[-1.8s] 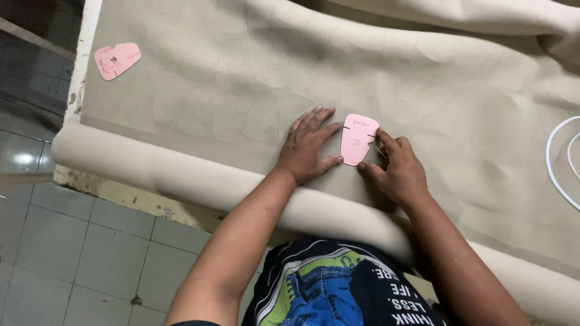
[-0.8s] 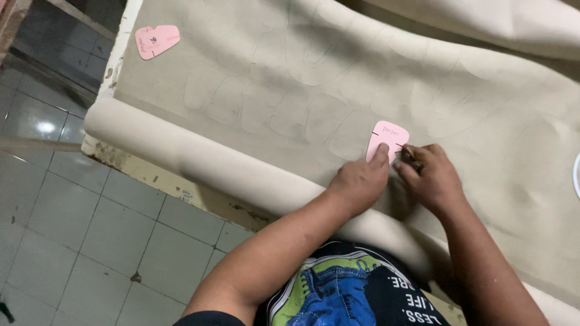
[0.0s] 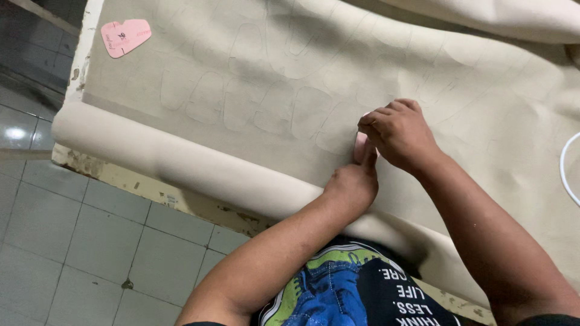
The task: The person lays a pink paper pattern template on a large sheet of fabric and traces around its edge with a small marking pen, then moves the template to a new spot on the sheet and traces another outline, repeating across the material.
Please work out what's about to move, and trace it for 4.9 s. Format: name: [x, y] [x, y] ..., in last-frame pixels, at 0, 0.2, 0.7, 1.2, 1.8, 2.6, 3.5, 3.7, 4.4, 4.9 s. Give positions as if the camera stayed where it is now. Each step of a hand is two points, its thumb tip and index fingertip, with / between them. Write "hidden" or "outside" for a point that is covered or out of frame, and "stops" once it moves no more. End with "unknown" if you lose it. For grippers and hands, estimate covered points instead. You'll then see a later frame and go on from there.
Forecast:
small thin marking pen: [386, 133] [383, 131] [376, 124] [375, 111] [398, 110] [406, 140] [400, 144] [399, 148] [385, 165] [364, 165]
left hand: [364, 184]/[363, 153] [370, 173]/[362, 156] [364, 177]/[367, 152] [365, 175]/[366, 148] [364, 172]/[372, 145] [359, 165]/[369, 148] [354, 155]/[372, 147] [353, 156]/[370, 147] [357, 154]/[364, 157] [354, 152]/[364, 157]
right hand: [363, 134]/[361, 133] [362, 147]/[359, 143] [371, 124]/[372, 123] [368, 116]/[368, 114] [390, 114]/[389, 115] [401, 140]/[402, 136] [398, 146]/[400, 144] [393, 149]/[395, 146] [385, 167]/[386, 162] [366, 173]/[363, 165]

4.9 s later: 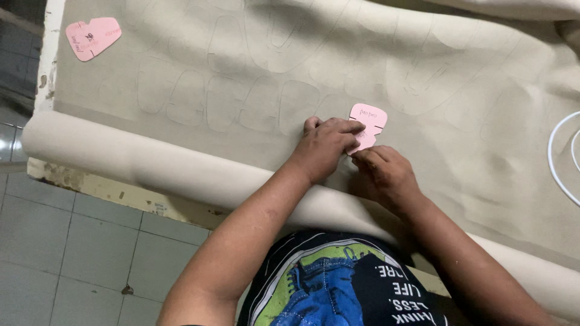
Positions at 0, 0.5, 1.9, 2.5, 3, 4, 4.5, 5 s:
pink paper pattern template: [365, 129] [366, 127] [366, 129] [366, 129] [366, 129] [421, 126] [388, 152] [389, 151]
small thin marking pen: [357, 158] [402, 137] [449, 142] [452, 140] [443, 142] [440, 142] [410, 168] [403, 168]
left hand: [346, 145]/[357, 149] [358, 159]/[361, 147] [277, 148]/[276, 129] [228, 115]/[195, 95] [254, 124]/[253, 104] [312, 146]/[319, 127] [361, 172]/[369, 141] [361, 171]/[372, 142]
right hand: [359, 165]/[356, 158] [392, 140]/[391, 136] [442, 146]/[450, 139] [446, 138]/[451, 140] [439, 140]/[443, 139] [421, 139]/[426, 135] [391, 181]/[408, 157] [390, 180]/[402, 156]

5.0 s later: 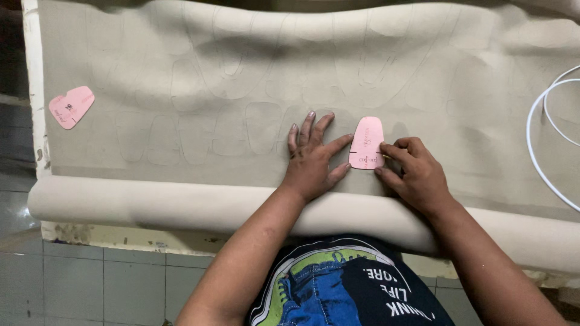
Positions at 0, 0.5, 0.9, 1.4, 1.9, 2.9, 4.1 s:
small thin marking pen: [386, 158] [384, 157] [385, 156] [384, 158] [384, 157] hidden [366, 121]
left hand: [347, 169]/[350, 139] [346, 168]/[349, 138] [347, 167]/[350, 140] [346, 169]/[350, 141] [347, 167]/[354, 145] [367, 190]/[363, 176] [368, 178]/[367, 153]
right hand: [377, 172]/[382, 146] [374, 166]/[380, 143] [374, 168]/[379, 144] [374, 169]/[378, 144] [374, 169]/[378, 145] [352, 155]/[352, 148] [365, 125]/[365, 122]

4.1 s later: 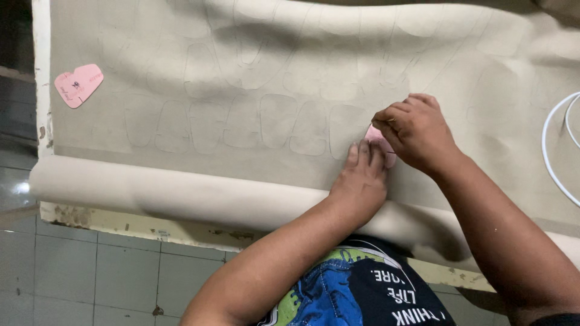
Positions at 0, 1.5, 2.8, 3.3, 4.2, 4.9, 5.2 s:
small thin marking pen: [381, 122] [410, 146] [413, 159] [413, 158] [403, 174] [370, 165] [386, 172]
left hand: [377, 181]/[377, 155] [372, 163]/[376, 159] [370, 162]/[376, 160] [369, 158]/[371, 161] [362, 164]/[373, 163] [357, 177]/[375, 160] [357, 170]/[372, 161]
right hand: [380, 126]/[379, 123] [405, 145]/[407, 144] [407, 160]/[408, 157] [405, 158]/[405, 155] [397, 175]/[400, 173] [369, 171]/[369, 162] [385, 178]/[385, 171]

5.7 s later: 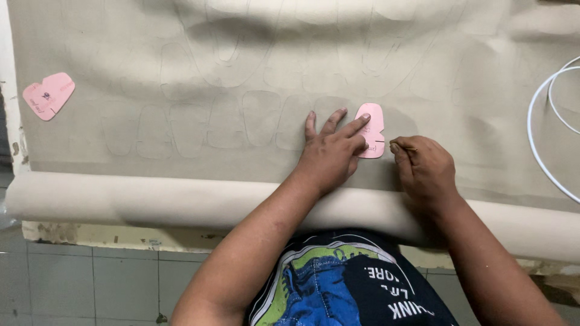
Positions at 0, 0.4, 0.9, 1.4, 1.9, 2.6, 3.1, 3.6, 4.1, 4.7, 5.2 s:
pink paper pattern template: [369, 131] [368, 129] [364, 128] [364, 128] [376, 137] [416, 136] [399, 131] [398, 131] [397, 131] [397, 129] [391, 126]
small thin marking pen: [400, 147] [404, 138] [417, 183] [406, 167] [405, 115] [443, 140] [424, 134] [422, 133] [418, 135] [437, 106] [410, 123]
left hand: [354, 156]/[360, 151] [350, 150]/[361, 143] [317, 205]/[309, 189] [312, 202]/[303, 194] [304, 207]/[294, 197] [338, 175]/[333, 157] [377, 161]/[376, 122] [366, 158]/[377, 124] [379, 155]/[374, 124] [383, 166]/[389, 142] [390, 181]/[388, 159]
right hand: [395, 148]/[397, 145] [397, 137]/[398, 134] [419, 185]/[419, 180] [391, 176]/[401, 152] [387, 122]/[391, 110] [424, 146]/[426, 145] [405, 139]/[406, 140] [403, 138]/[407, 141] [401, 138]/[407, 141] [434, 111]/[428, 111] [389, 148]/[387, 146]

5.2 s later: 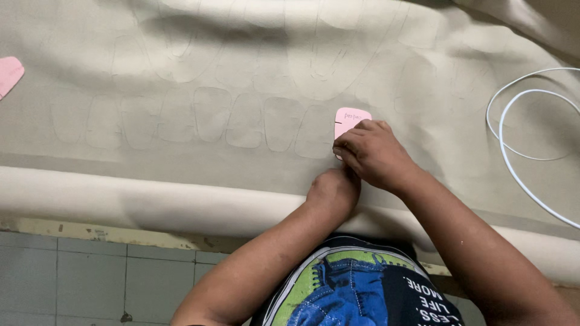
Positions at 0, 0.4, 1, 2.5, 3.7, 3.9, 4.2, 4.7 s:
small thin marking pen: [361, 128] [343, 139] [349, 121] [381, 132] [375, 144] [378, 147] [379, 149] [367, 163]
left hand: [349, 184]/[348, 164] [351, 181]/[349, 146] [355, 176]/[354, 150] [348, 159]/[351, 156] [339, 156]/[345, 153] [339, 155]/[346, 153] [336, 153]/[348, 153] [334, 152]/[348, 153]
right hand: [341, 151]/[340, 149] [344, 137]/[342, 135] [346, 121]/[346, 119] [380, 133]/[381, 129] [370, 146]/[372, 141] [373, 147]/[375, 143] [374, 150]/[375, 147] [363, 167]/[364, 162]

